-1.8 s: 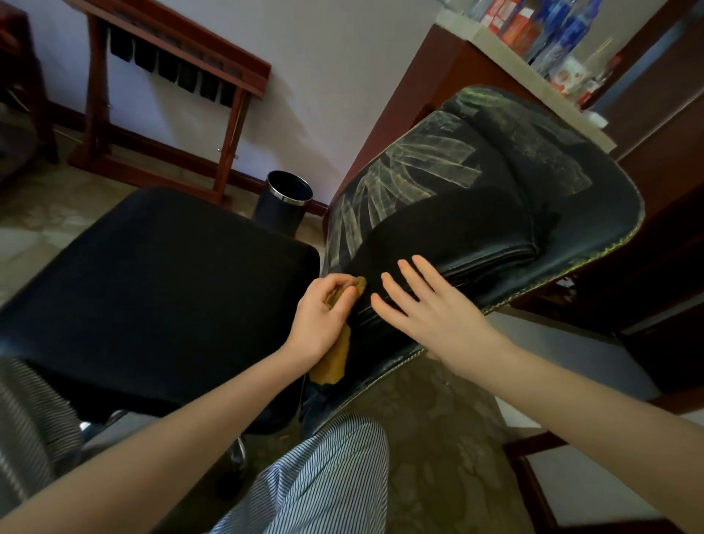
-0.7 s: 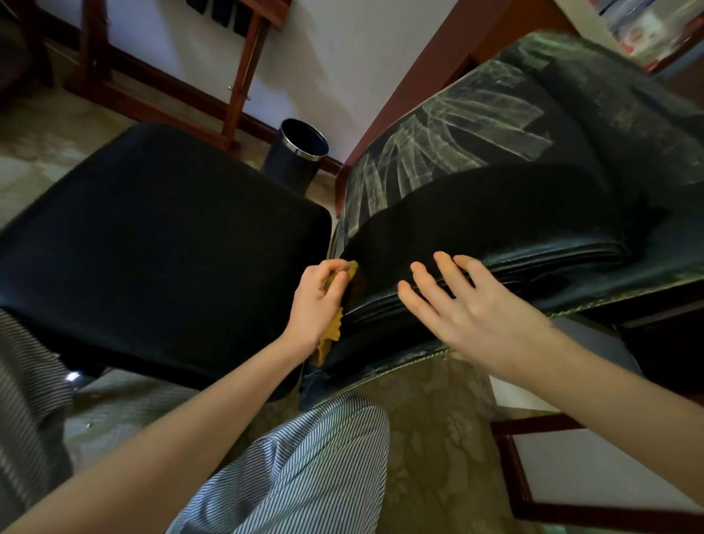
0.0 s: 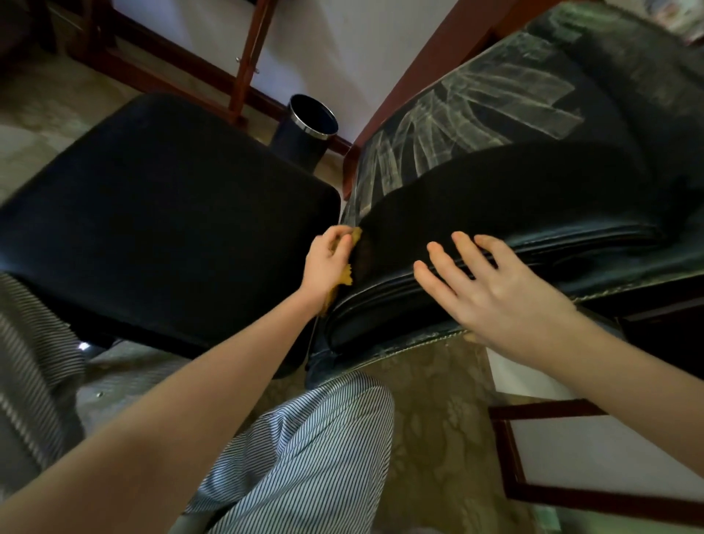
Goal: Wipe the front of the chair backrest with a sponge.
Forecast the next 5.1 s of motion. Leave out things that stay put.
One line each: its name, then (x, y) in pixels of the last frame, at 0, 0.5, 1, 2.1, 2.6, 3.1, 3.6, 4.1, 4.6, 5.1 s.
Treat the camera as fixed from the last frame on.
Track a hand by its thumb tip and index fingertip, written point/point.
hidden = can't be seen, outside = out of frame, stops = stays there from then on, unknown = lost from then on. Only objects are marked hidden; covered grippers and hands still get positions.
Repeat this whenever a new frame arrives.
yellow sponge cloth: (345, 273) (323, 317) (431, 271) (508, 154) (501, 251) (510, 159) (430, 217) (511, 190) (410, 196) (482, 257)
black leather swivel chair: (429, 209) (423, 220) (462, 200) (519, 208) (498, 204) (502, 201) (501, 199) (495, 208) (496, 198) (478, 191)
left hand: (350, 238)/(358, 235) (335, 266)/(345, 263) (473, 200)/(481, 193) (535, 107)/(536, 108) (555, 170)/(567, 164) (532, 105)/(535, 105) (444, 168)/(447, 165) (553, 125)/(564, 119) (416, 158)/(419, 157) (508, 174)/(517, 168)
right hand: (467, 301)/(435, 251) (469, 309)/(434, 255) (502, 300)/(468, 234) (632, 234)/(602, 206) (626, 247)/(601, 209) (626, 234)/(597, 207) (637, 235)/(601, 208) (632, 237)/(599, 208) (628, 236)/(598, 205) (622, 243)/(600, 203)

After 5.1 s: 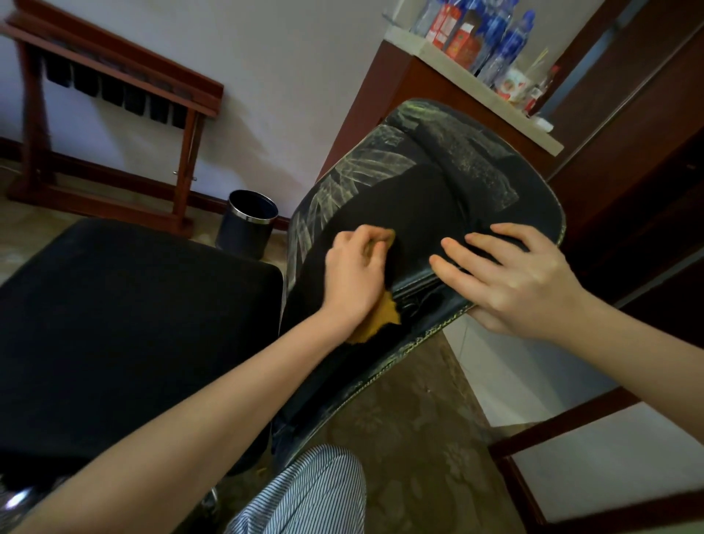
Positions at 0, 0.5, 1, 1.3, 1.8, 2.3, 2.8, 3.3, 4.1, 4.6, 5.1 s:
yellow sponge cloth: (381, 308) (409, 329) (302, 383) (377, 354) (470, 296) (359, 372) (396, 336) (312, 421) (295, 434) (272, 468) (284, 450)
black leather swivel chair: (352, 259) (333, 272) (337, 284) (331, 290) (346, 283) (353, 301) (338, 296) (332, 311) (327, 318) (327, 324) (321, 312)
left hand: (380, 239)/(387, 232) (406, 266)/(417, 243) (305, 318)/(312, 304) (411, 275)/(421, 251) (484, 286)/(495, 265) (371, 370)/(372, 355) (406, 338)/(411, 314) (317, 411)/(323, 391) (299, 417)/(310, 387) (274, 446)/(281, 424) (287, 441)/(296, 414)
right hand: (465, 277)/(441, 250) (456, 272)/(448, 252) (469, 301)/(447, 253) (474, 326)/(493, 265) (458, 320)/(515, 261) (468, 321)/(520, 268) (394, 371)/(446, 315) (384, 377)/(441, 315) (312, 440)/(364, 373) (321, 430)/(370, 370) (291, 463)/(328, 400)

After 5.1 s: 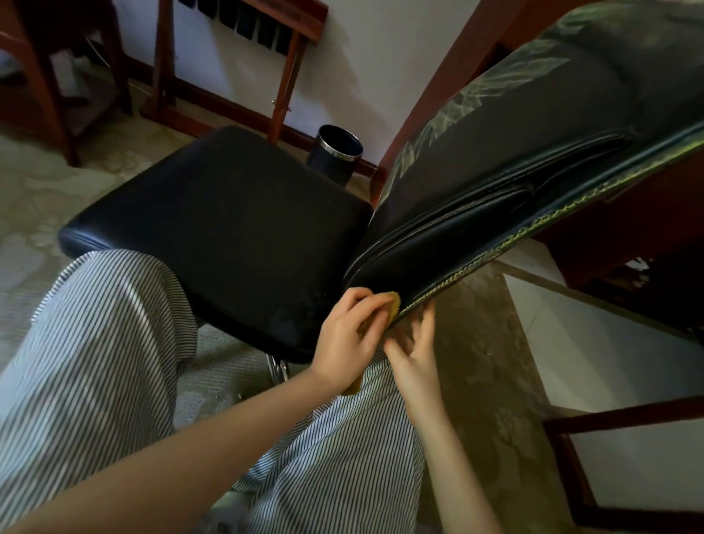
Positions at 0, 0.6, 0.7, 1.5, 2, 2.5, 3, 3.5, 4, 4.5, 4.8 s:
yellow sponge cloth: (380, 319) (350, 347) (334, 362) (326, 403) (325, 384) (326, 395) (335, 371) (334, 378) (327, 364) (324, 339) (281, 308)
black leather swivel chair: (429, 204) (424, 216) (426, 217) (411, 226) (405, 225) (405, 223) (405, 222) (398, 230) stops
left hand: (384, 311)/(393, 293) (349, 338)/(356, 325) (340, 344)/(345, 333) (327, 351)/(327, 348) (334, 347)/(334, 338) (335, 341)/(340, 338) (349, 309)/(357, 305) (338, 324)/(343, 316) (335, 322)/(342, 322) (334, 318)/(342, 311) (316, 287)/(322, 284)
right hand: (381, 336)/(421, 291) (376, 340)/(422, 297) (377, 341)/(422, 298) (365, 356)/(400, 320) (361, 354)/(393, 317) (363, 356)/(397, 320) (366, 356)/(399, 319) (357, 329)/(395, 301) (363, 330)/(401, 305) (360, 324)/(400, 303) (363, 322)/(404, 310)

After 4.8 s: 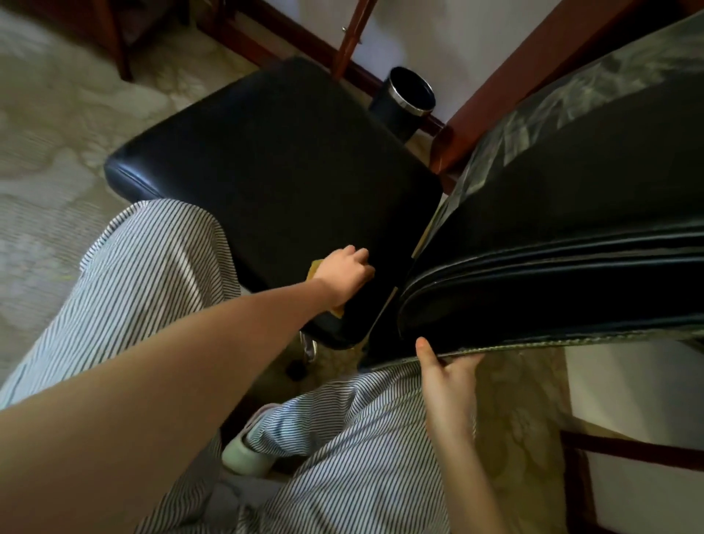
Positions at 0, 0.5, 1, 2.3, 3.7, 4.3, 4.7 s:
yellow sponge cloth: (324, 286) (309, 305) (338, 292) (592, 252) (675, 324) outside (460, 288)
black leather swivel chair: (489, 231) (485, 234) (489, 236) (655, 246) (694, 204) (659, 186) (619, 213)
left hand: (367, 272)/(373, 267) (331, 327)/(343, 330) (373, 268)/(381, 263) (654, 241)/(696, 195) (669, 332)/outside outside (520, 347)/(536, 349)
right hand: (423, 337)/(471, 328) (419, 337)/(470, 328) (421, 339)/(472, 330) (569, 318)/(703, 313) (588, 342)/outside (552, 355)/(655, 322) (554, 356)/(653, 327)

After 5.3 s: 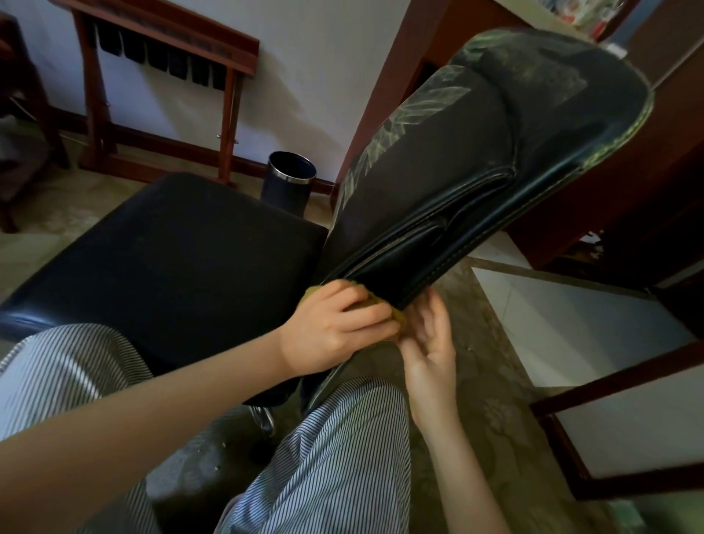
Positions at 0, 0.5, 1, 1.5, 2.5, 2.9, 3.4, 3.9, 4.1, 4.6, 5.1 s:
yellow sponge cloth: (361, 305) (301, 412) (331, 416) (233, 443) (247, 429) (226, 459) (234, 478) (239, 464) (234, 476) (241, 483) (244, 474)
black leather swivel chair: (380, 220) (372, 229) (356, 246) (260, 268) (238, 280) (235, 287) (258, 283) (260, 283) (258, 288) (252, 295) (256, 292)
left hand: (381, 320)/(397, 316) (304, 350)/(307, 334) (319, 358)/(316, 339) (215, 385)/(218, 377) (216, 372)/(213, 347) (206, 409)/(205, 390) (198, 437)/(205, 426) (213, 405)/(217, 396) (210, 429)/(216, 420) (215, 453)/(219, 442) (211, 422)/(222, 411)
right hand: (401, 332)/(428, 283) (430, 307)/(385, 288) (372, 297)/(361, 296) (273, 315)/(265, 303) (267, 314)/(257, 300) (270, 314)/(258, 302) (262, 372)/(239, 351) (246, 363)/(234, 345) (249, 363)/(238, 347) (256, 361)/(235, 352) (257, 359)/(241, 350)

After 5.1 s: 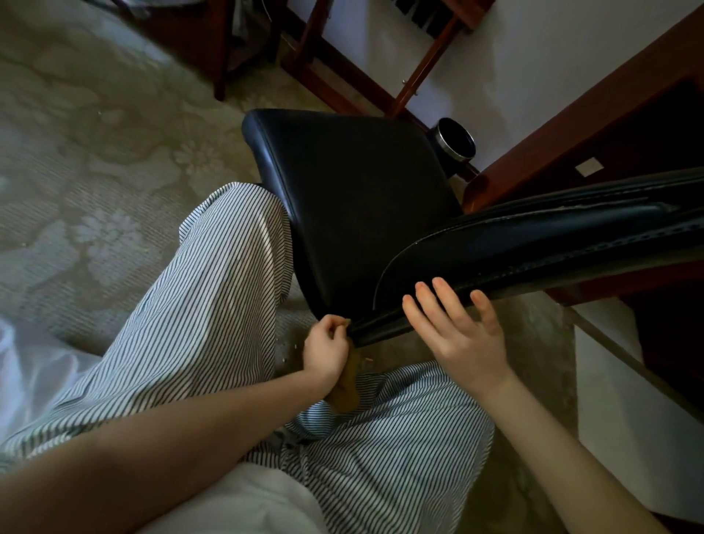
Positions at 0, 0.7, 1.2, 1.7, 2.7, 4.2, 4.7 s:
yellow sponge cloth: (347, 380) (459, 367) (566, 341) outside outside outside outside
black leather swivel chair: (468, 242) (561, 255) (650, 220) (670, 244) outside outside outside
left hand: (339, 325)/(348, 322) (490, 300)/(512, 290) (667, 295)/(678, 281) outside outside outside outside
right hand: (437, 299)/(423, 284) (502, 334)/(501, 291) (690, 340)/(688, 284) outside outside outside outside

